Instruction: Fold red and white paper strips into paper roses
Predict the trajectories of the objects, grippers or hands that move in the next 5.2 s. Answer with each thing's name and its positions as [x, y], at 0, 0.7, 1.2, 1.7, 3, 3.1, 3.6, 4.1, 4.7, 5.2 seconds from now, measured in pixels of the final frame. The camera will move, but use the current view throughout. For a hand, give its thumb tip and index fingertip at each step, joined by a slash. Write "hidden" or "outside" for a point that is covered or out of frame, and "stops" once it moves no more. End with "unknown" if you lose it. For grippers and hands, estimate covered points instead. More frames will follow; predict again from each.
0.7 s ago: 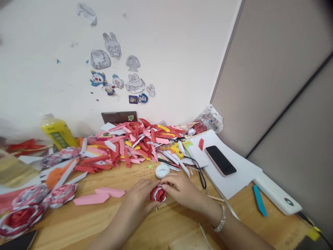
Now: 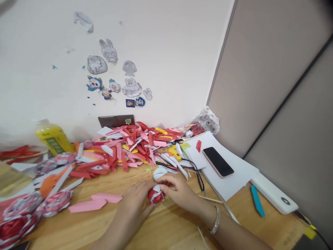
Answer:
red and white paper rose: [156, 195] [159, 199] [159, 201] [157, 201] [161, 198] [159, 196] [156, 195] [159, 196] [151, 186] [158, 205]
left hand: [156, 199]/[158, 186] [152, 199]/[160, 188] [153, 201]/[159, 192] [155, 201]/[155, 199] [160, 205]/[164, 187] [159, 202]/[161, 186] [160, 201]/[152, 181] [160, 203]/[160, 183] [154, 186]/[152, 180] [156, 192]/[160, 185]
right hand: [159, 187]/[154, 184] [161, 185]/[159, 189] [160, 188]/[161, 195] [161, 185]/[161, 192] [164, 182]/[159, 180] [165, 178]/[161, 176] [161, 183]/[161, 180] [160, 182]/[161, 181] [158, 183]/[159, 183] [157, 193]/[155, 190]

